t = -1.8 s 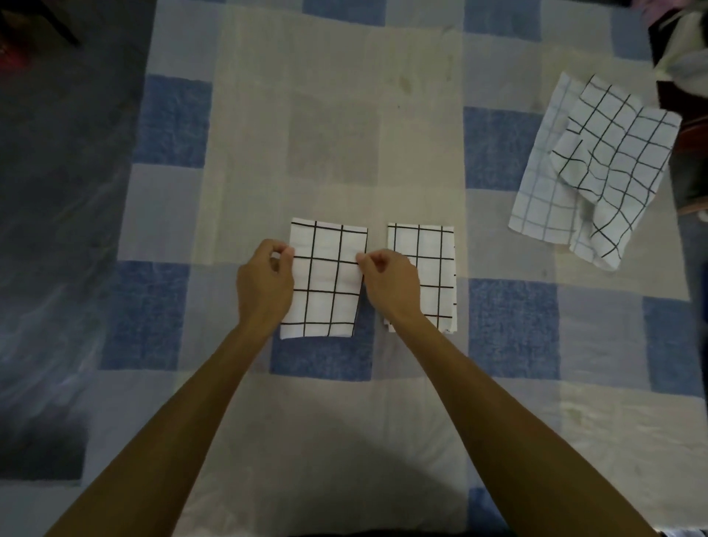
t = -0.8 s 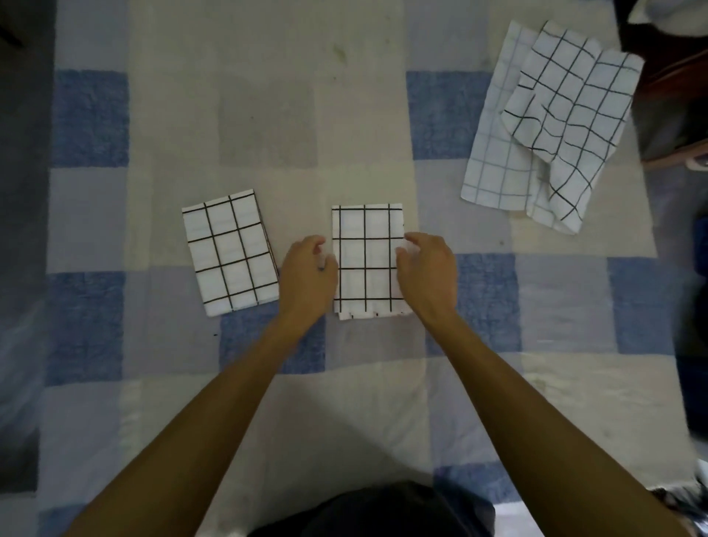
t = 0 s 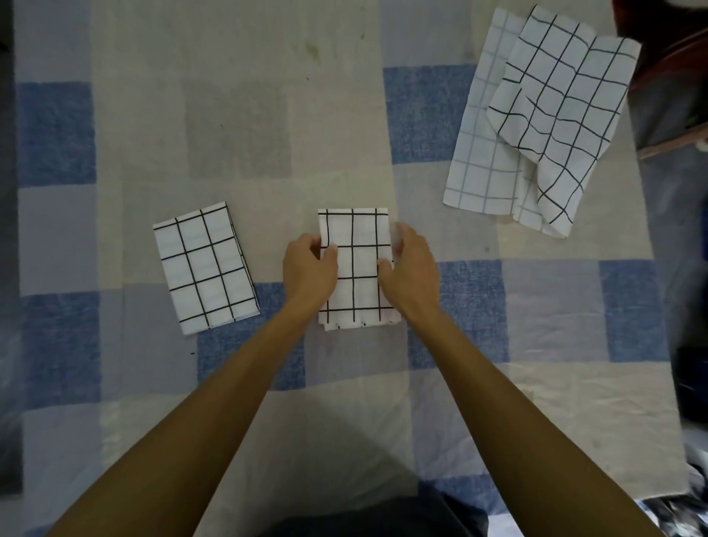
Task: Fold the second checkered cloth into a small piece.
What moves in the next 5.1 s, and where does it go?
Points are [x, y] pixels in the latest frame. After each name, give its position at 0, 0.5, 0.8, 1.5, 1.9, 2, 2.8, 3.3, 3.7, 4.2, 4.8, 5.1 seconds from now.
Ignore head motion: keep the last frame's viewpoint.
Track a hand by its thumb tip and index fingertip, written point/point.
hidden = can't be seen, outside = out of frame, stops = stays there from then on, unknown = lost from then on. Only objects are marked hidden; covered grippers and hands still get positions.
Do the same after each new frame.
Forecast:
white checkered cloth: [357, 267] [345, 227] [350, 231] [350, 228] [344, 223] [338, 225] [351, 220] [358, 217] [352, 220] [340, 220] [348, 214] [356, 240]
left hand: [331, 242]/[331, 248] [322, 229]/[320, 233] [318, 225]/[318, 230] [301, 203]/[290, 184] [291, 192]/[284, 181] [287, 195]/[276, 179] [303, 184]/[320, 175] [303, 187]/[313, 173] [296, 183]/[308, 173] [315, 197]/[320, 186] [307, 241]/[309, 238] [312, 265]/[319, 275]
right hand: [381, 256]/[397, 223] [376, 186]/[370, 197] [396, 188]/[398, 214] [398, 195]/[394, 191] [402, 192]/[395, 185] [408, 188]/[396, 186] [386, 197]/[385, 194] [394, 189]/[397, 181] [392, 180]/[391, 174] [338, 178]/[335, 169] [335, 129]/[333, 128] [338, 154]/[338, 156]

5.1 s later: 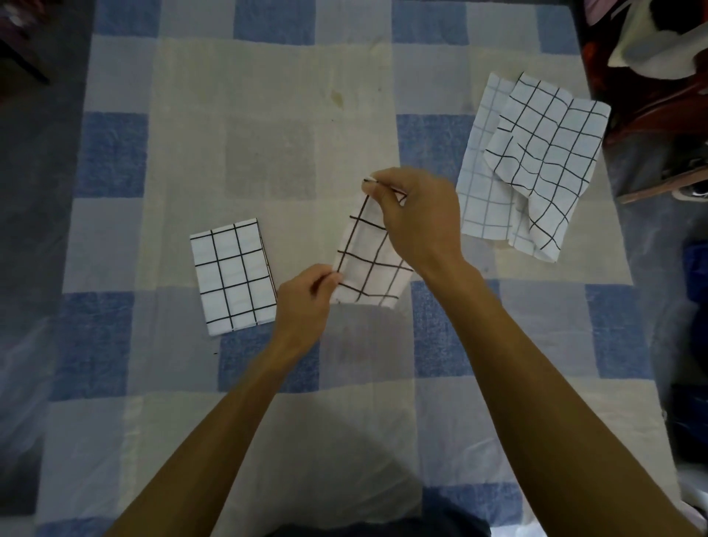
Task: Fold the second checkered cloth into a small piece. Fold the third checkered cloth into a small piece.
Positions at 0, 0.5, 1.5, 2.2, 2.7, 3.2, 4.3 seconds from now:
white checkered cloth: [374, 252] [338, 261] stops
white checkered cloth: [532, 163] [532, 163] [532, 163] [541, 152] [518, 212] [378, 326] outside
left hand: [335, 271]/[342, 280] [315, 282]/[304, 282] [514, 215]/[509, 202] [530, 130]/[530, 126] [541, 159]/[543, 149] [233, 355]/[225, 314] outside
right hand: [369, 177]/[367, 179] [350, 247]/[355, 232] [522, 198]/[544, 179] [546, 173]/[526, 188] [584, 141]/outside [565, 305]/[565, 303] outside

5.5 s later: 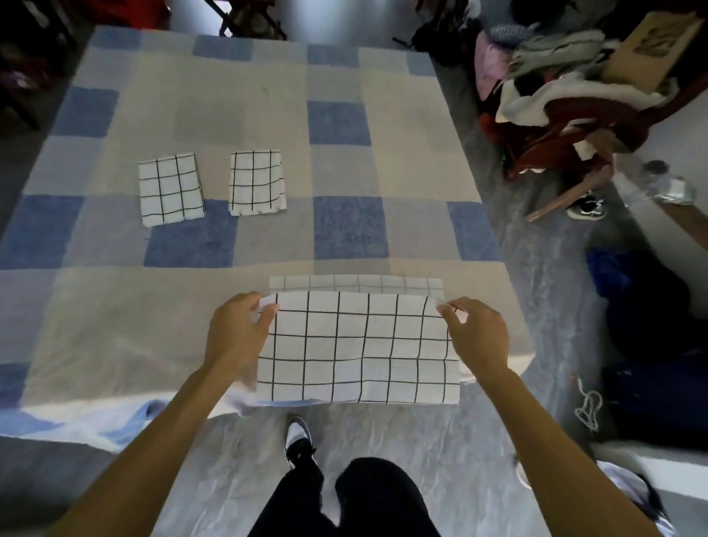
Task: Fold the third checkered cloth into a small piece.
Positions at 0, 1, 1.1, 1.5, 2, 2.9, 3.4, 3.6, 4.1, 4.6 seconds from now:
white checkered cloth: [358, 341] [360, 328] [360, 328] [360, 328] [360, 323] [348, 236] [344, 284] stops
left hand: [274, 303]/[264, 299] [341, 352]/[327, 324] [343, 346]/[325, 319] [360, 379]/[342, 331] [337, 379]/[348, 329] [281, 282]/[305, 231] [328, 353]/[315, 293] [317, 321]/[318, 280] [306, 313]/[284, 286] [301, 313]/[287, 290]
right hand: [442, 300]/[446, 305] [379, 325]/[383, 305] [370, 340]/[376, 315] [371, 346]/[378, 315] [375, 380]/[369, 331] [411, 275]/[386, 233] [369, 348]/[374, 296] [360, 311]/[361, 286] [356, 311]/[369, 281] [341, 294]/[350, 268]

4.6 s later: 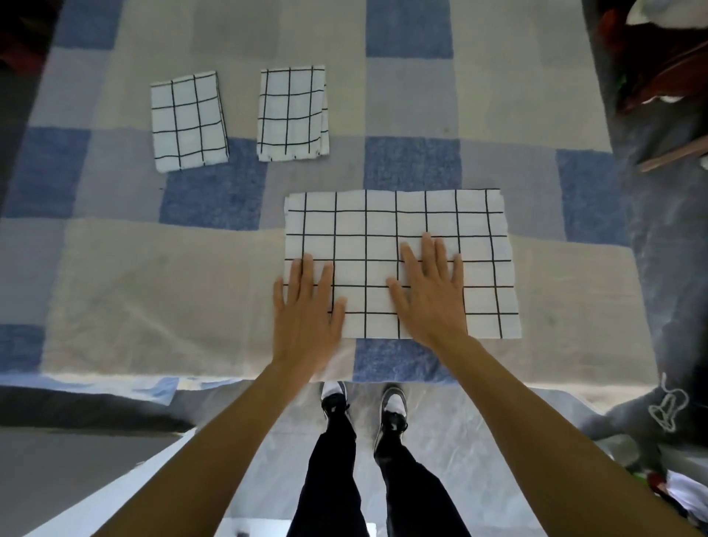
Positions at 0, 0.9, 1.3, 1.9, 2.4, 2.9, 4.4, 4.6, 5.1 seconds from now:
left hand: [339, 297]/[324, 264] [359, 288]/[336, 253] [358, 289]/[330, 252] [358, 289]/[327, 254] [358, 286]/[325, 253] [382, 297]/[365, 256] [348, 297]/[322, 261] [347, 297]/[321, 260] [358, 279]/[340, 244]
right hand: [392, 277]/[406, 241] [400, 282]/[415, 248] [404, 285]/[421, 251] [408, 274]/[425, 240] [408, 273]/[425, 237] [408, 273]/[425, 237] [366, 312]/[376, 273] [439, 320]/[454, 283] [454, 332]/[466, 296]

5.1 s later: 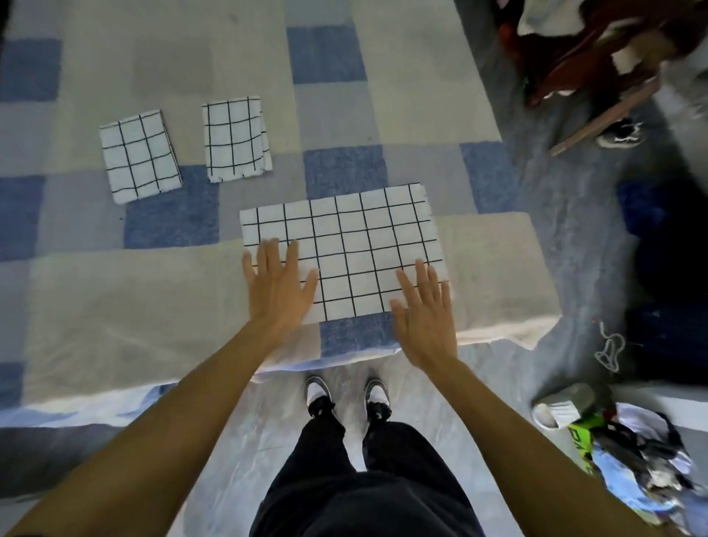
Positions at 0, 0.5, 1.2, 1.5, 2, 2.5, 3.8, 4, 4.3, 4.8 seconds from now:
white checkered cloth: [343, 254] [343, 254] [343, 254] [343, 256] [339, 253] [313, 222] [354, 100] [376, 91] [391, 87] [369, 89]
left hand: [312, 269]/[292, 243] [326, 215]/[324, 202] [325, 208]/[323, 202] [323, 207]/[315, 200] [324, 202]/[324, 190] [279, 144]/[285, 123] [321, 27]/outside [359, 23]/outside [355, 4]/[358, 16] [310, 29]/[312, 21]
right hand: [397, 297]/[403, 268] [359, 319]/[358, 330] [352, 306]/[351, 312] [353, 306]/[358, 311] [356, 304]/[352, 310] [395, 221]/[415, 206] [369, 78]/[363, 87] [379, 50]/[374, 65] [419, 44]/[415, 64] [437, 37]/[434, 47]

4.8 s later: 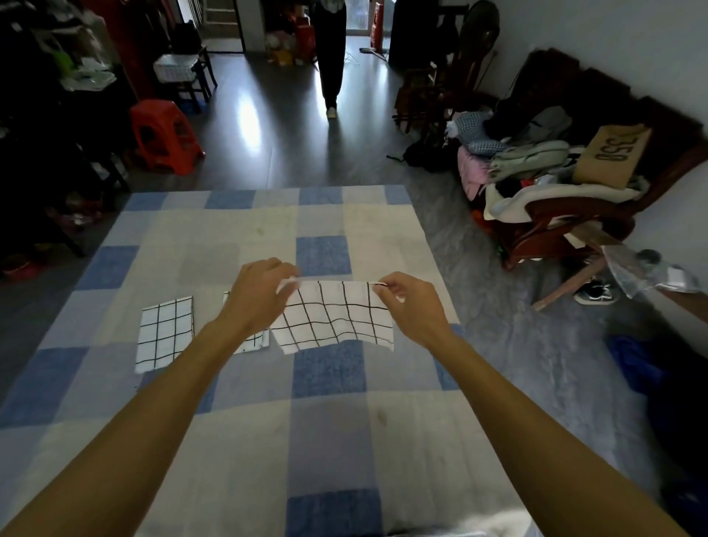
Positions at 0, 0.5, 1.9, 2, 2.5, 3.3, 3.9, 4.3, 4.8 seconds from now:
white checkered cloth: [332, 314] [348, 322] [342, 322] [342, 321] [340, 324] [345, 321] [352, 319] stops
left hand: [295, 280]/[298, 273] [335, 280]/[341, 275] [333, 279]/[339, 276] [334, 278]/[340, 276] [338, 276]/[345, 277] [340, 275]/[345, 279] [345, 275]/[347, 275] [343, 272]/[344, 278] [331, 273]/[334, 279]
right hand: [376, 286]/[376, 290] [359, 274]/[351, 282] [354, 278]/[354, 273] [355, 279]/[355, 275] [362, 275]/[363, 274] [357, 264]/[355, 283] [359, 257]/[362, 266] [358, 258]/[357, 264] [377, 242]/[377, 248]

